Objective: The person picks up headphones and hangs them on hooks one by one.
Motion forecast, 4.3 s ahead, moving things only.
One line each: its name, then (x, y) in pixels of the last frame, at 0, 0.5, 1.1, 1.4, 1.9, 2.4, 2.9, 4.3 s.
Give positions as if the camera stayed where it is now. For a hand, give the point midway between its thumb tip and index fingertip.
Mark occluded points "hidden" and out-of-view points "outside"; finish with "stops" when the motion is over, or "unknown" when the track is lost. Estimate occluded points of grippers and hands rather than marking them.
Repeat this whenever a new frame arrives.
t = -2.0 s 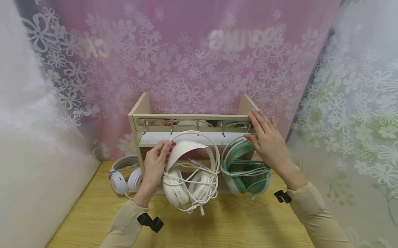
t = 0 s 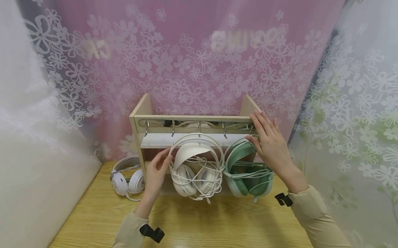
left hand: (175, 152) (172, 155) (153, 159) (140, 161) (128, 164) (127, 170) (130, 174) (126, 182)

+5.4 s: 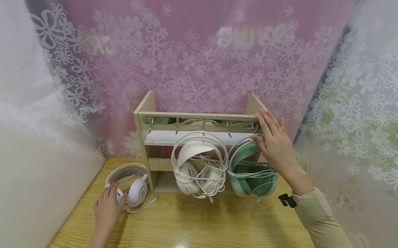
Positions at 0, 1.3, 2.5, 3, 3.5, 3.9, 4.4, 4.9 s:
white headphones with gray cable: (127, 187) (127, 197) stops
left hand: (127, 188) (128, 199) (105, 185) (109, 190) (112, 193) (112, 190) (111, 188) (107, 188)

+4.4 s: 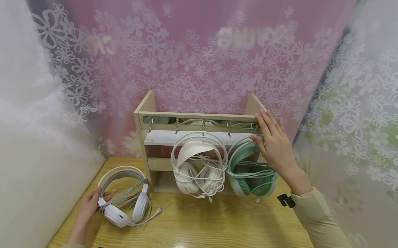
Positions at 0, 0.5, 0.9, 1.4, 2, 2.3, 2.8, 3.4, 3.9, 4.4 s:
white headphones with gray cable: (124, 197) (124, 199) (125, 199) (125, 201) (129, 204) (129, 203) (129, 203) (128, 202) (128, 199) (129, 195)
left hand: (110, 188) (107, 188) (109, 189) (110, 187) (115, 187) (116, 186) (115, 186) (113, 184) (113, 181) (113, 176)

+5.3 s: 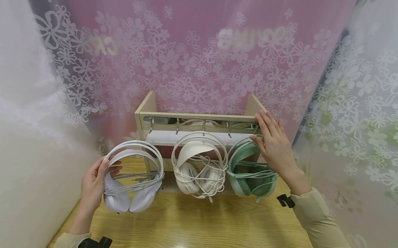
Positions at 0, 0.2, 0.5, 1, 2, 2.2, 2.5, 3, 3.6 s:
white headphones with gray cable: (134, 178) (133, 174) (133, 170) (138, 166) (143, 163) stops
left hand: (117, 159) (117, 155) (117, 150) (121, 145) (128, 144) (128, 144) (128, 145) (123, 152) unknown

